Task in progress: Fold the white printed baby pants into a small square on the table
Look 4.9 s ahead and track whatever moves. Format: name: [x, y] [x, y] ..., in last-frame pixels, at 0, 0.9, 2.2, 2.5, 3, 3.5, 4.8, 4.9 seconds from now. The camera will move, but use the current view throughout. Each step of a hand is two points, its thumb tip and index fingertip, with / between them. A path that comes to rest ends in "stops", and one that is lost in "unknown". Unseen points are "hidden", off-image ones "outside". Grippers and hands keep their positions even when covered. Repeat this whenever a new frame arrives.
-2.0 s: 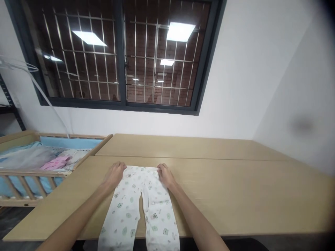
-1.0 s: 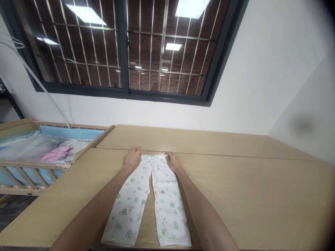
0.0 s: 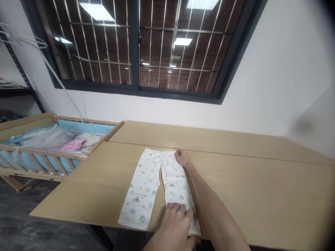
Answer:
white printed baby pants: [159, 183] [150, 182] [143, 186] [143, 186] [143, 186] [147, 194] [151, 173] [151, 173]
left hand: [199, 241]/[191, 220] [165, 209]/[159, 222] [135, 238]/[136, 214] [138, 238]/[137, 214] [133, 235]/[139, 220] [126, 232]/[134, 227] [161, 207]/[151, 194] [160, 205]/[151, 191]
right hand: [175, 153]/[174, 153] [161, 143]/[163, 140] [132, 191]/[128, 177] [143, 156]/[142, 150] [149, 168]/[146, 158] [158, 233]/[149, 231] [139, 192]/[131, 185] [141, 184]/[135, 176]

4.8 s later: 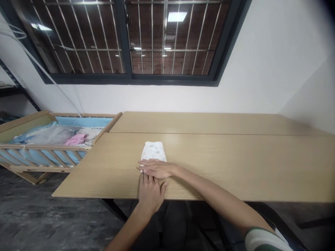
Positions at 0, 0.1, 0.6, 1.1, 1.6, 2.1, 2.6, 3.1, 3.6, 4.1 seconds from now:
white printed baby pants: [153, 155] [153, 155] [153, 157] [155, 153] [154, 147] [155, 147] [153, 147] [154, 148] [155, 149] [153, 146]
left hand: [164, 181]/[155, 172] [163, 180]/[154, 169] [146, 173]/[151, 169] [146, 153]/[145, 157] [149, 144]/[145, 138] [152, 147]/[152, 139] [154, 151]/[147, 142] [154, 155]/[151, 145] [149, 146]/[150, 145] [147, 143]/[144, 139]
right hand: [144, 171]/[136, 166] [145, 165]/[139, 159] [155, 146]/[153, 141] [164, 171]/[157, 152] [161, 143]/[161, 144] [159, 145]/[158, 137] [155, 151]/[157, 141] [159, 154]/[157, 142] [160, 146]/[162, 139] [160, 145]/[162, 140]

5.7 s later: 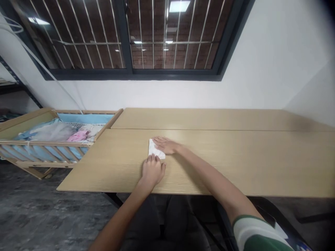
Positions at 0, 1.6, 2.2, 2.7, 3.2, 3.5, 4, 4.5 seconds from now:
white printed baby pants: [156, 150] outside outside outside [116, 237] [148, 174] [159, 160] [160, 161]
left hand: [164, 162]/[157, 157] outside/[43, 249] outside/[46, 240] unknown
right hand: [155, 147]/[151, 140] [41, 226]/[61, 217] outside/[57, 217] outside [136, 178]/[128, 165] [169, 129]/[164, 125] [175, 132]/[171, 131] [174, 134]/[175, 131]

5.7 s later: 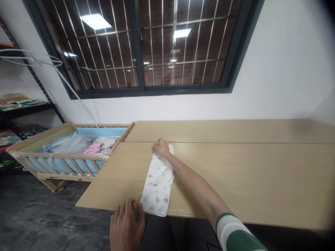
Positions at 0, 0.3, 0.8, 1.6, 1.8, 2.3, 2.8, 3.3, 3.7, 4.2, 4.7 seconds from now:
white printed baby pants: [158, 181] [158, 179] [158, 179] [158, 179] [172, 180] [177, 178] [173, 171] [175, 170] [175, 170] [176, 170] [176, 172]
left hand: [141, 205]/[138, 205] [156, 218]/[156, 203] [154, 222]/[157, 203] [162, 217]/[170, 213] [160, 215]/[168, 210] [163, 179]/[165, 179] [167, 156]/[165, 153] [182, 199]/[173, 187] [174, 193]/[172, 183] [162, 182]/[164, 182] [166, 180]/[166, 176]
right hand: [155, 145]/[156, 141] [138, 187]/[133, 172] [153, 168]/[150, 159] [172, 187]/[165, 174] [185, 222]/[172, 206] [186, 184]/[181, 180] [175, 152]/[175, 149] [163, 184]/[155, 175] [167, 162]/[162, 154] [186, 194]/[178, 175] [183, 170]/[182, 173]

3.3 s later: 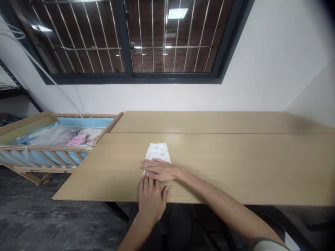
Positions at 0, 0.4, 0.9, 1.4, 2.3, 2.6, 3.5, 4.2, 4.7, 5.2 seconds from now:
left hand: [164, 185]/[157, 175] [157, 181]/[156, 172] [146, 171]/[149, 170] [150, 169]/[150, 166] [159, 163]/[158, 151] [161, 166]/[155, 154] [159, 167]/[153, 155] [160, 167]/[154, 154] [159, 168]/[154, 154] [156, 165]/[153, 154]
right hand: [146, 173]/[140, 164] [153, 152]/[149, 144] [168, 181]/[162, 164] [167, 159]/[166, 162] [160, 161]/[154, 150] [157, 161]/[158, 149] [163, 164]/[164, 149] [162, 168]/[160, 153] [166, 168]/[161, 153] [166, 165]/[161, 155]

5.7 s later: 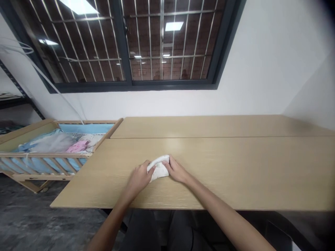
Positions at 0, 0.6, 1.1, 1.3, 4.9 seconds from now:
white printed baby pants: [159, 167] [156, 169] [155, 168] [155, 168] outside
left hand: [153, 166]/[153, 166] [163, 183]/[161, 171] [166, 188]/[164, 177] [166, 187]/[164, 174] outside
right hand: [163, 161]/[164, 161] [156, 155]/[156, 156] [152, 173]/[145, 168] [156, 158]/[153, 153] [101, 233]/[84, 234]

